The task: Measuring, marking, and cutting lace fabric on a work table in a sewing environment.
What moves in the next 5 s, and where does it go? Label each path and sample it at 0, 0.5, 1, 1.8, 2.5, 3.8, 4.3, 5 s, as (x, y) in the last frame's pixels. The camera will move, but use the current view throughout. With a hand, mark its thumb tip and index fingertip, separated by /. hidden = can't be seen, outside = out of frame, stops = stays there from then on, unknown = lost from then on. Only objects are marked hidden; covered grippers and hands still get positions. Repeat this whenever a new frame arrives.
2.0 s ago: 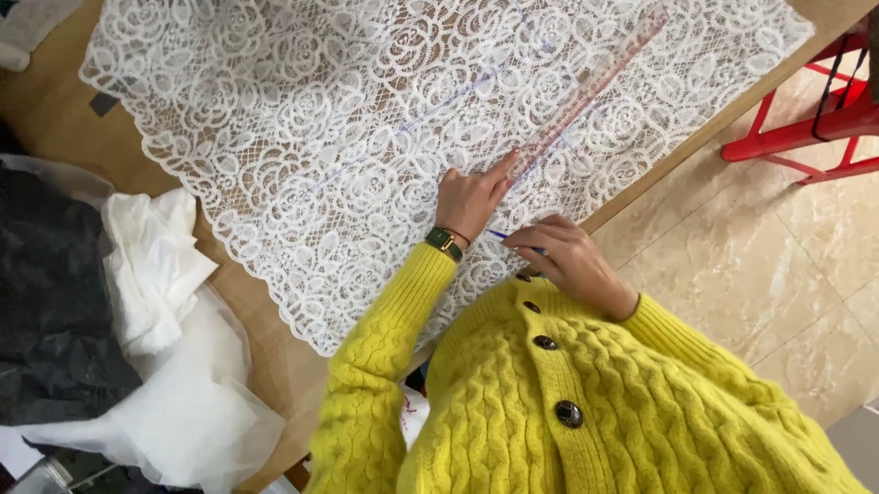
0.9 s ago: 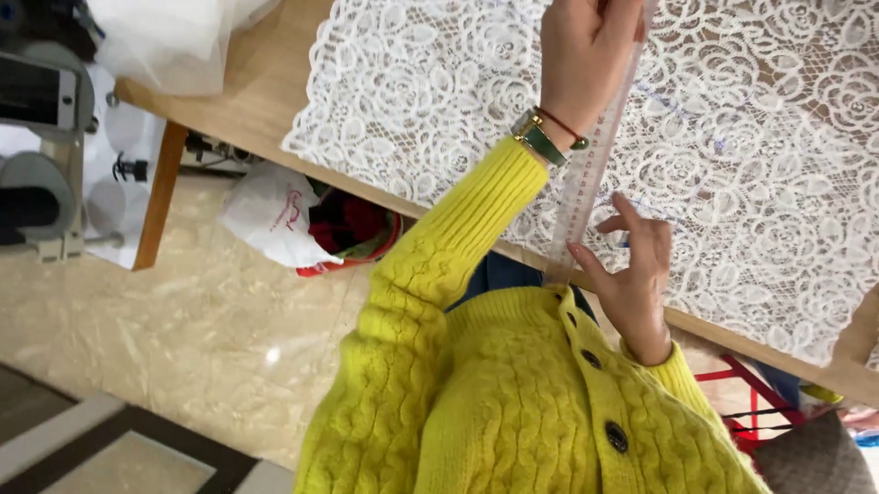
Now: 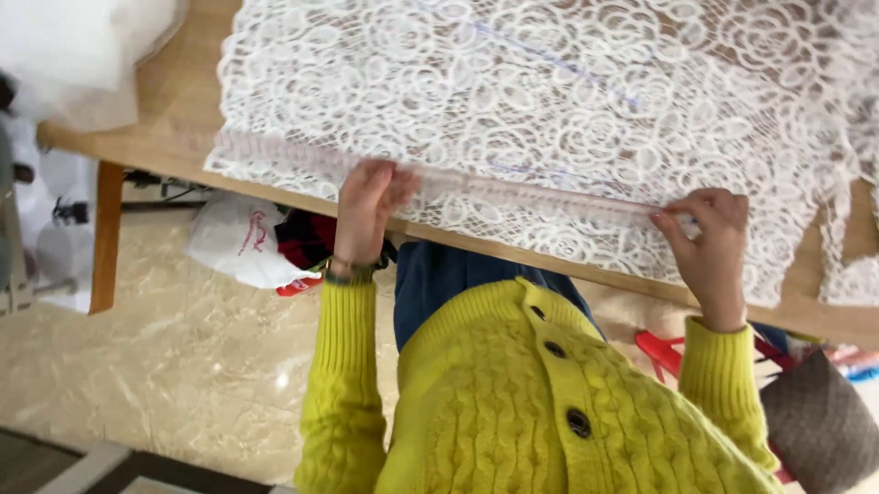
clear plastic ruler with red markings: (446, 182) (428, 180) (418, 172) (417, 168) (421, 168) (382, 135) (378, 133) (394, 147)
blue pen: (636, 216) (711, 209) (632, 197) (661, 210) (696, 212) (515, 169) (580, 191) (675, 212)
left hand: (387, 169)/(393, 165) (392, 174)/(388, 173) (390, 166)/(385, 165) (392, 156)/(381, 167) (390, 159)/(384, 156) (355, 119)/(349, 116) (355, 119)/(350, 118) (355, 131)/(354, 128)
right hand: (655, 215)/(667, 212) (754, 201)/(714, 178) (643, 190)/(627, 195) (675, 202)/(661, 210) (712, 201)/(696, 206) (519, 167)/(512, 169) (593, 188)/(584, 186) (693, 209)/(678, 209)

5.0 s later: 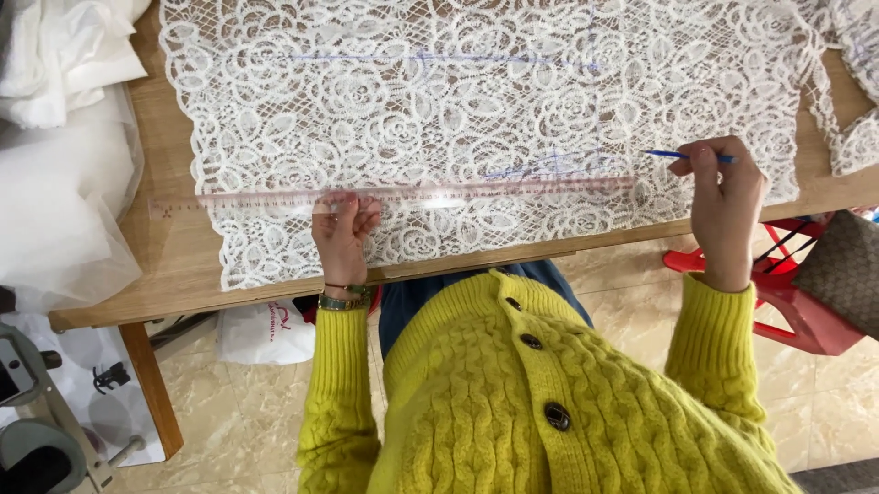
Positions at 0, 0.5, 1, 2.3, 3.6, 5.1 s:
clear plastic ruler with red markings: (394, 196) (393, 203) (388, 203) (405, 203) (458, 306) (441, 270)
blue pen: (687, 155) (614, 160) (591, 161) (724, 150) (537, 283) (614, 240)
left hand: (354, 198)/(351, 194) (367, 207)/(364, 214) (370, 205)/(365, 206) (372, 205)/(367, 204) (405, 322)/(408, 313) (456, 270)/(463, 278)
right hand: (704, 147)/(688, 151) (625, 151)/(612, 161) (596, 152)/(588, 162) (745, 138)/(724, 145) (515, 303)/(494, 283) (547, 290)/(539, 259)

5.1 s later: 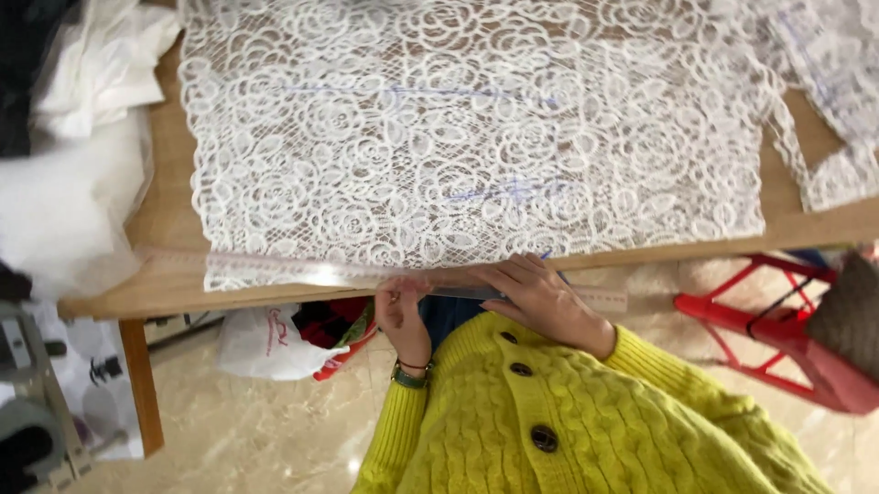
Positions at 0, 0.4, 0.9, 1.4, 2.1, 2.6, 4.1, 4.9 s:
clear plastic ruler with red markings: (385, 277) (329, 288) (336, 287) (324, 301) (347, 288) (401, 235) (650, 41) (665, 60)
blue pen: (544, 257) (505, 286) (468, 315) (441, 312) (463, 317) (525, 332) (785, 122) outside
left hand: (403, 280)/(410, 289) (361, 293)/(365, 300) (358, 293)/(362, 290) (329, 304)/(332, 306) (334, 305)/(338, 295) (360, 299)/(365, 289) (530, 258)/(530, 250) (555, 253)/(557, 244)
right hand: (482, 303)/(472, 271) (434, 325)/(429, 288) (407, 341)/(402, 304) (391, 338)/(380, 308) (412, 329)/(403, 302) (457, 322)/(468, 294) (692, 118)/(710, 89) outside

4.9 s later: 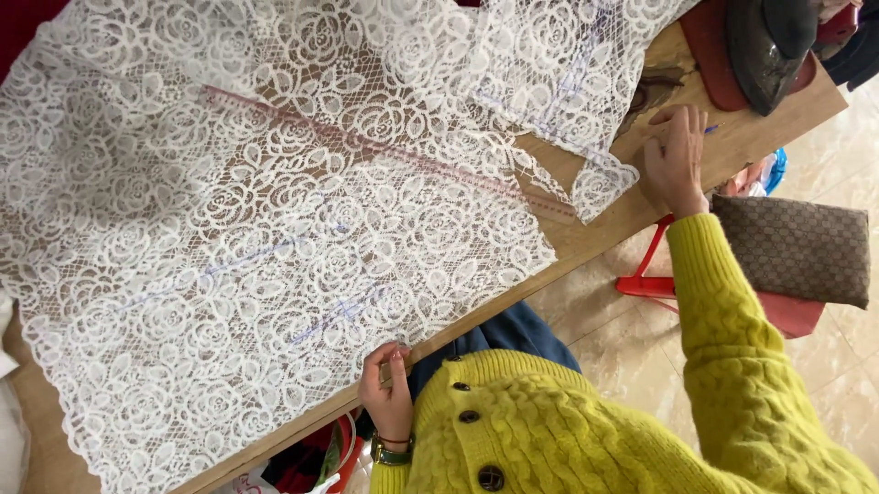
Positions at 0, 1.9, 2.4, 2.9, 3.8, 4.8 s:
large tailor's scissors: hidden hidden hidden hidden (470, 440) (437, 414)
left hand: (396, 355)/(397, 345) (381, 364)/(386, 357) (350, 404)/(356, 397) (331, 442)/(341, 426) (384, 392)/(393, 367) (372, 361)/(393, 339)

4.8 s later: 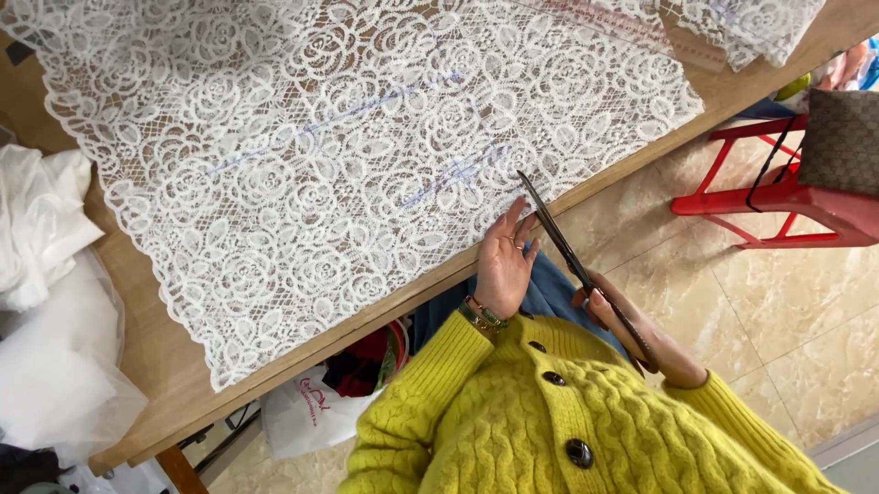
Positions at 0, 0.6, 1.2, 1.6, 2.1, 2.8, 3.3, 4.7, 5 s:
large tailor's scissors: (578, 270) (570, 254) (568, 255) (568, 255) (554, 226) (542, 205) (532, 186) (517, 157) (517, 156)
left hand: (505, 216)/(520, 198) (506, 218)/(518, 205) (505, 218)/(520, 201) (503, 218)/(518, 200) (496, 216)/(523, 199) (495, 215)/(521, 199) (486, 218)/(518, 202) (478, 221)/(510, 204) (476, 220)/(508, 205)
right hand: (595, 293)/(570, 273) (574, 281)/(566, 252) (571, 266)/(552, 261) (569, 259)/(558, 275) (552, 227)/(555, 263) (540, 208)/(544, 241) (532, 182)/(528, 217) (510, 152)/(513, 189) (518, 145)/(522, 192)

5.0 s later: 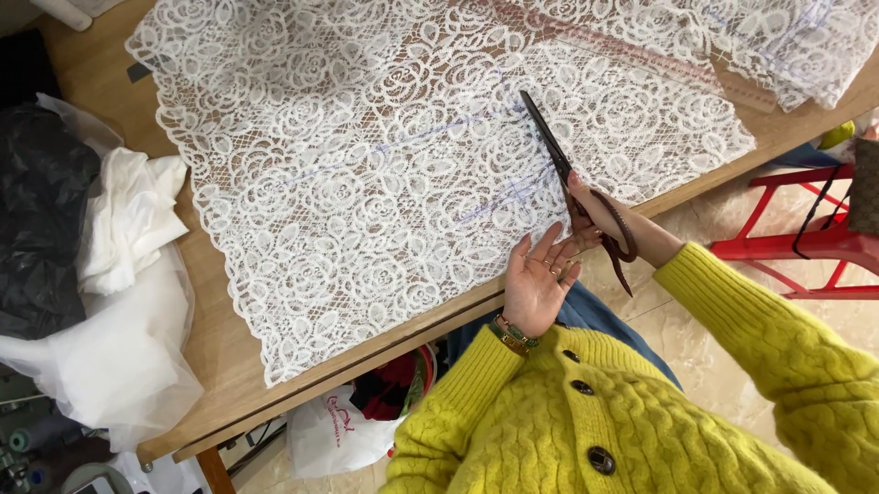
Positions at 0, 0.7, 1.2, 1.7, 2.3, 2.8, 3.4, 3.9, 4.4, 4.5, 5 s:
large tailor's scissors: (570, 181) (600, 173) (623, 91) (588, 63) (574, 65) (542, 71) (530, 70) (558, 56) (526, 66) (536, 62) (556, 60)
left hand: (529, 238)/(560, 226) (581, 235)/(589, 222) (567, 167)/(531, 129) (568, 168)/(532, 126) (573, 170)/(532, 125) (574, 165)/(533, 125) (573, 167)/(532, 122) (463, 125)/(424, 115) (462, 121)/(419, 115) (466, 121)/(426, 106) (509, 109)/(468, 110)
right hand: (572, 171)/(572, 216) (598, 160)/(620, 221) (647, 85)/(610, 109) (619, 56)/(582, 76) (597, 62)/(574, 89) (566, 67)/(540, 93) (548, 68)/(533, 95) (576, 43)/(557, 79) (540, 54)/(525, 90) (553, 49)/(536, 89) (576, 38)/(553, 82)

